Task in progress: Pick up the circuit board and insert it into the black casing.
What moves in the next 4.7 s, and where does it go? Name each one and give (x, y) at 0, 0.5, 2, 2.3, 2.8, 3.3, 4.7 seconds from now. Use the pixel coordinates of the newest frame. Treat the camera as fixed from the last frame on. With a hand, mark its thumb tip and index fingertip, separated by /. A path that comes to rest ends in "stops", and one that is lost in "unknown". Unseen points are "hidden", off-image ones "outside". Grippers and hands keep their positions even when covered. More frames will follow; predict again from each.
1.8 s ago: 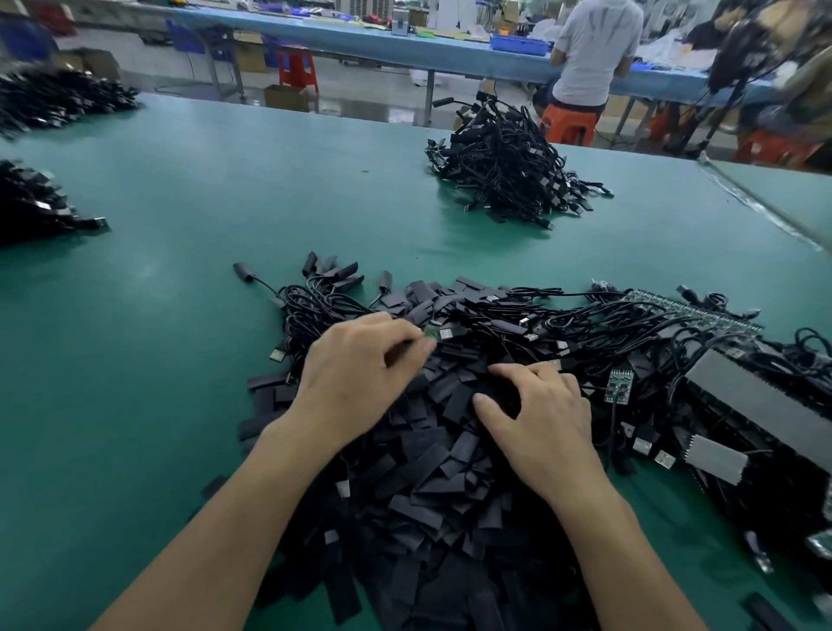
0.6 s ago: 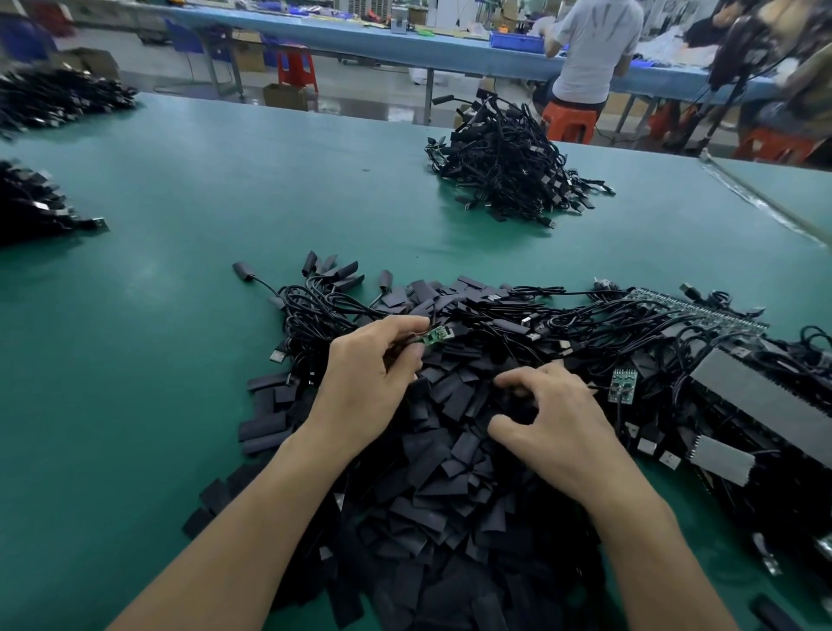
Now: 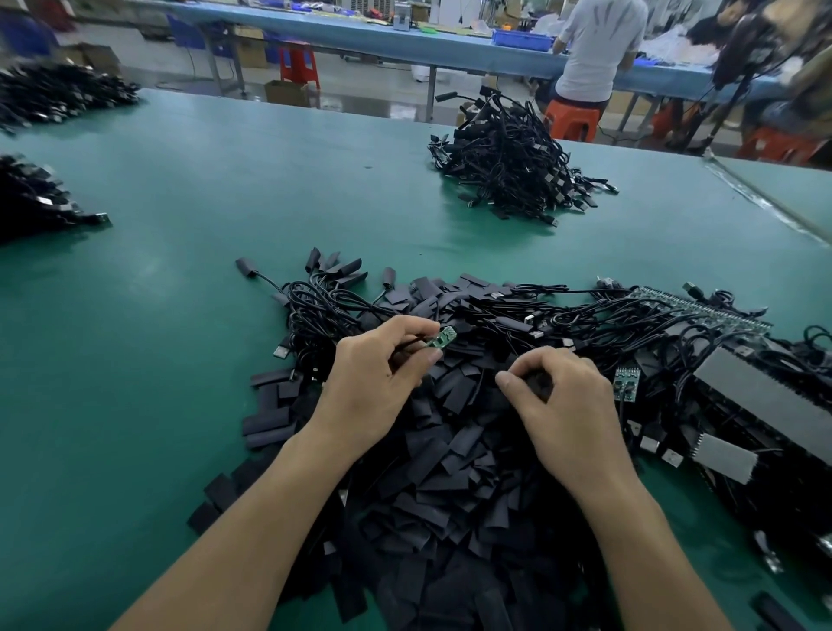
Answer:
green circuit board with black cable: (443, 337) (463, 363) (464, 369) (464, 375) (460, 385) (458, 375) (453, 387)
black sleeve casing: (530, 379) (490, 367) (502, 371) (501, 382) (489, 390) (492, 382) (482, 388)
left hand: (433, 352)/(439, 328) (455, 364)/(464, 366) (441, 368)/(458, 358) (441, 370)/(461, 365) (447, 381)/(463, 375) (450, 380)/(443, 376) (437, 385)/(443, 387)
right hand: (498, 376)/(506, 384) (476, 374)/(481, 360) (481, 385)/(488, 359) (480, 400)/(483, 366) (473, 407)/(473, 374) (468, 392)/(474, 361) (464, 397)/(461, 370)

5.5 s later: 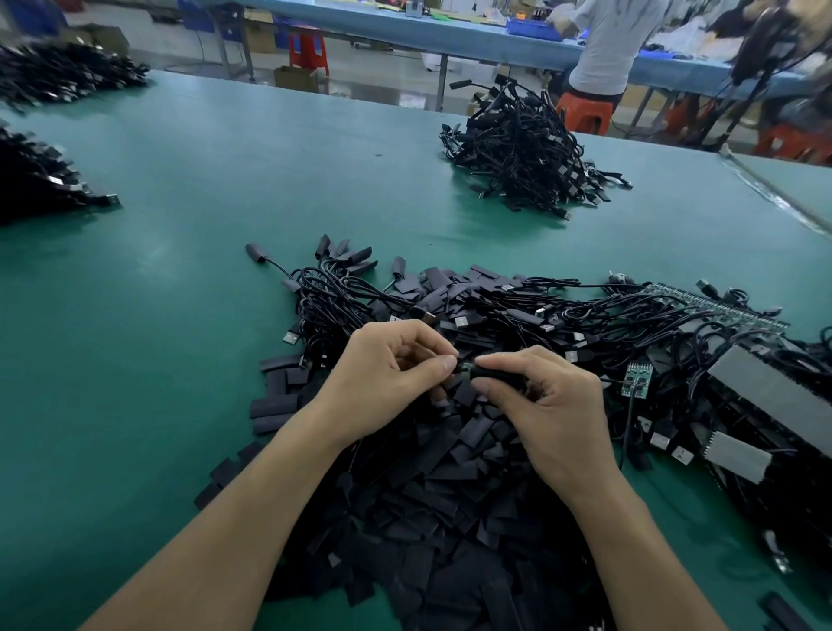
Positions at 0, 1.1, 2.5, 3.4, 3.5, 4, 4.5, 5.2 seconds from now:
green circuit board with black cable: (465, 370) (462, 374) (465, 377) (463, 354) (465, 357) (467, 357) (514, 333) (367, 246)
black sleeve casing: (497, 376) (487, 380) (479, 380) (467, 353) (469, 355) (469, 355) (516, 333) (367, 246)
green circuit board with black cable: (637, 380) (637, 380) (637, 380) (637, 380) (637, 380) (637, 380) (637, 380) (618, 373)
left hand: (450, 360)/(453, 358) (446, 375)/(453, 358) (446, 377)/(440, 364) (441, 362)/(434, 351) (442, 367)/(436, 354) (445, 366)/(438, 356) (460, 367)/(452, 345) (358, 255)/(331, 265)
right hand: (474, 384)/(475, 357) (468, 389)/(466, 366) (459, 390)/(461, 365) (469, 374)/(483, 333) (473, 369)/(481, 337) (478, 364)/(489, 338) (533, 335)/(535, 337) (598, 380)/(599, 354)

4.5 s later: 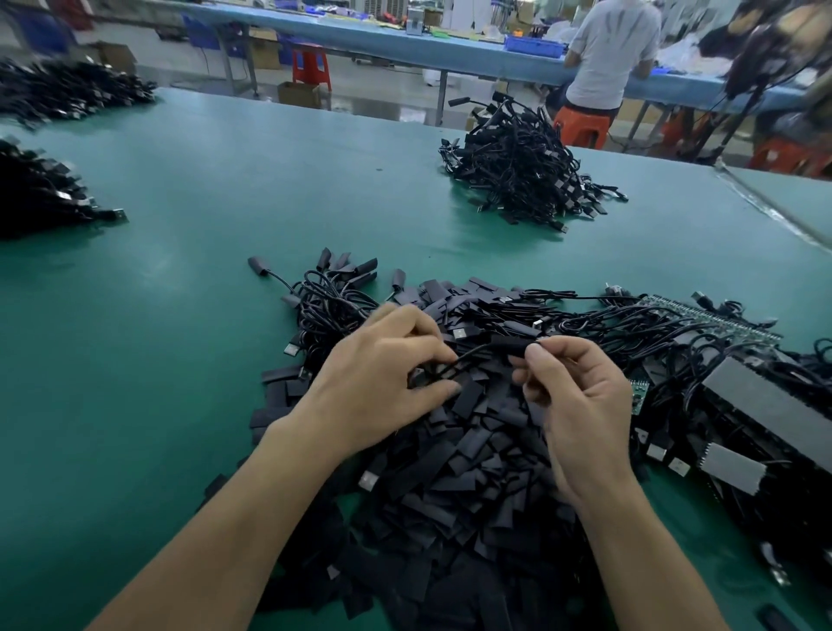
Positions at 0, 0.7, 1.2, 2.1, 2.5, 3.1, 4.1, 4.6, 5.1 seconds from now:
green circuit board with black cable: (510, 346) (367, 260) stops
black sleeve casing: (512, 346) (367, 260) stops
green circuit board with black cable: (638, 397) (616, 387) (604, 381) (495, 358) (500, 376) (342, 233) (459, 373) (452, 368) (443, 360)
black sleeve casing: hidden hidden hidden hidden hidden hidden (547, 374) (487, 382) (487, 388)
left hand: (458, 379)/(450, 357) (358, 268)/(332, 278) (443, 302)/(435, 309) (493, 367)/(488, 370) (499, 368)/(498, 374) (339, 237)/(355, 211) (453, 378)/(466, 335) (463, 389)/(466, 332) (460, 384)/(460, 337)
right hand: (529, 348)/(531, 350) (595, 392)/(596, 366) (601, 390)/(604, 339) (499, 368)/(496, 366) (503, 367)/(487, 368) (579, 382)/(585, 333) (530, 376)/(534, 357) (470, 394)/(475, 373) (457, 402)/(465, 369)

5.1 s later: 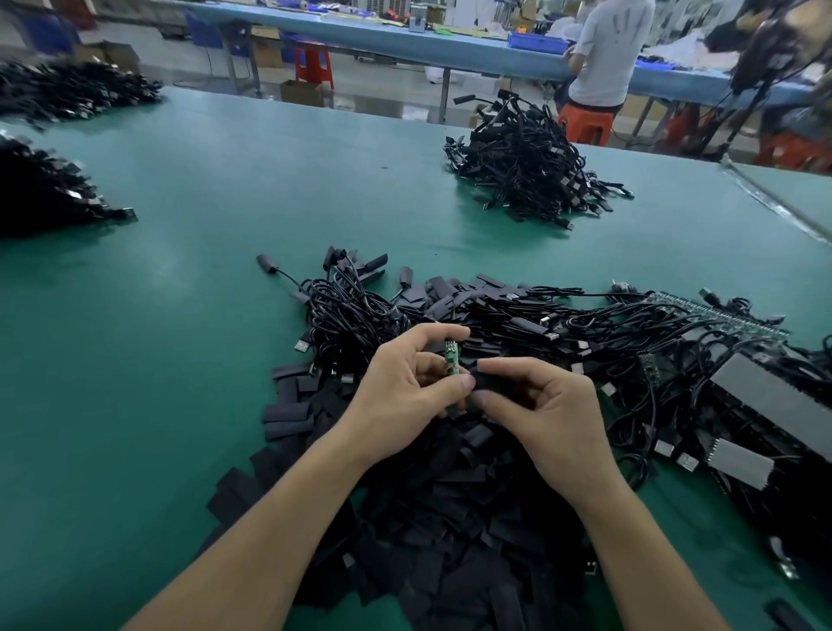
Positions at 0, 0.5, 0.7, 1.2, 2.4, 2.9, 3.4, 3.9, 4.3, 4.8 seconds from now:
green circuit board with black cable: (452, 356) (454, 352) (458, 359) (454, 359) (473, 370) (473, 371) (469, 368) (458, 366) stops
black sleeve casing: (497, 384) (506, 380) (501, 390) (561, 374) hidden hidden hidden hidden hidden hidden
black sleeve casing: hidden hidden hidden hidden (499, 382) (502, 386) (494, 383) (482, 420) stops
black sleeve casing: hidden hidden hidden hidden hidden hidden hidden (546, 385) (555, 388) (512, 373)
left hand: (469, 380)/(469, 333) (466, 367)/(472, 341) (470, 376)/(477, 344) (468, 377)/(468, 320) (475, 373)/(481, 383) (475, 379)/(479, 389) (472, 378)/(471, 393) (465, 387)/(476, 376) stops
right hand: (467, 397)/(475, 364) (483, 389)/(490, 352) (471, 397)/(474, 363) (555, 373)/(549, 354) (475, 397)/(478, 367) (475, 397)/(475, 363) (530, 352)/(526, 340) (536, 387)/(545, 360) (541, 395)/(554, 368) (515, 382)/(507, 358)

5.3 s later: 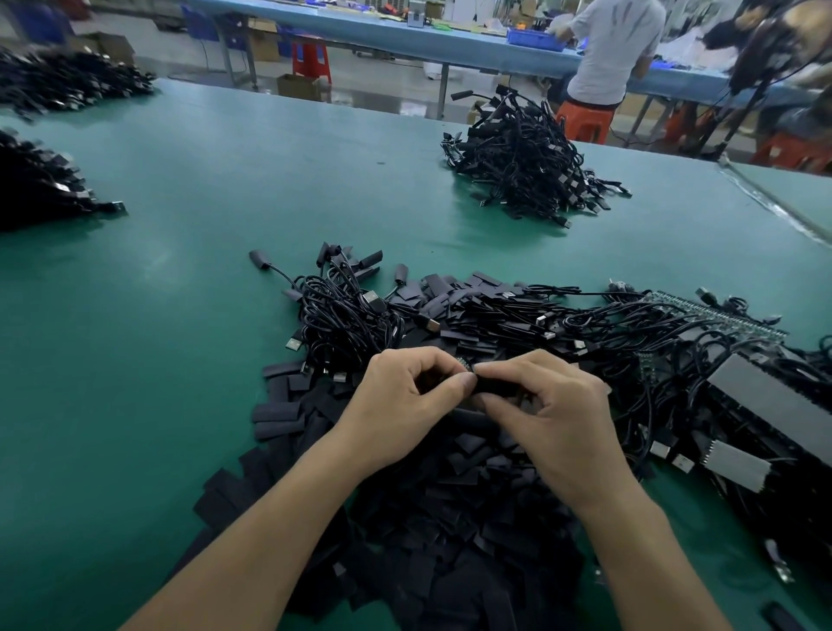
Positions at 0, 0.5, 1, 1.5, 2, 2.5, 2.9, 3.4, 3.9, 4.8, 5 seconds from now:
green circuit board with black cable: (465, 367) (456, 366) (466, 373) (470, 385) (473, 386) (465, 386) (466, 386) (467, 388) (467, 384) (472, 368) (471, 369)
black sleeve casing: (497, 385) (510, 379) (509, 378) (508, 386) (511, 392) (502, 390) (502, 389) (493, 392) (489, 390) (476, 367) (474, 368)
left hand: (469, 378)/(471, 389) (461, 384)/(455, 351) (457, 377)/(473, 348) (457, 386)/(471, 369) (459, 389)/(472, 371) (459, 394)/(454, 374) (456, 392)/(448, 382) (454, 396)/(455, 393) (457, 393)/(459, 373) (457, 382)/(453, 364) (457, 384)/(451, 368)
right hand: (473, 399)/(472, 369) (494, 387)/(494, 362) (497, 389)/(493, 366) (490, 404)/(487, 371) (486, 406)/(487, 374) (484, 398)/(485, 371) (483, 403)/(487, 372) (477, 399)/(480, 373) (474, 400)/(476, 372) (483, 372)/(496, 343) (480, 375)/(488, 345)

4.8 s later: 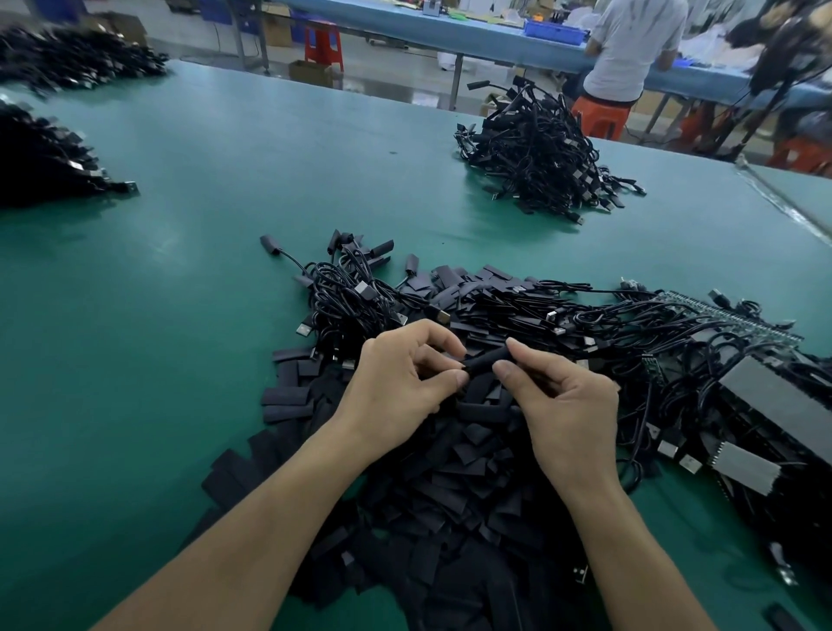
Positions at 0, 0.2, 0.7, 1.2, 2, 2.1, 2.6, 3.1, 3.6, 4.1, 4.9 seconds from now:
green circuit board with black cable: (482, 360) (481, 361) (504, 345) (397, 185) (397, 246) stops
black sleeve casing: (486, 359) (484, 360) (506, 345) (397, 184) (397, 246) stops
green circuit board with black cable: (658, 362) (658, 362) (658, 362) (641, 358) (615, 352) (612, 352) (454, 215) (482, 235) (505, 328) (500, 378) (474, 350)
black sleeve casing: hidden hidden hidden hidden hidden hidden hidden (545, 389) (562, 375) (553, 378) (545, 382)
left hand: (466, 374)/(463, 355) (466, 376)/(461, 359) (475, 355)/(468, 340) (381, 204)/(390, 227) (465, 277)/(459, 282) (519, 312)/(515, 320) (469, 258)/(490, 270) (448, 258)/(450, 249) (497, 323)/(447, 352) (497, 381)/(487, 393) (461, 348)/(464, 354)
right hand: (493, 365)/(508, 336) (489, 367)/(499, 338) (523, 347)/(533, 337) (565, 365)/(566, 350) (618, 367)/(600, 335) (601, 344)/(592, 321) (566, 337)/(564, 325) (515, 379)/(532, 362) (541, 364)/(547, 351) (533, 375)/(532, 369) (518, 378)/(513, 366)

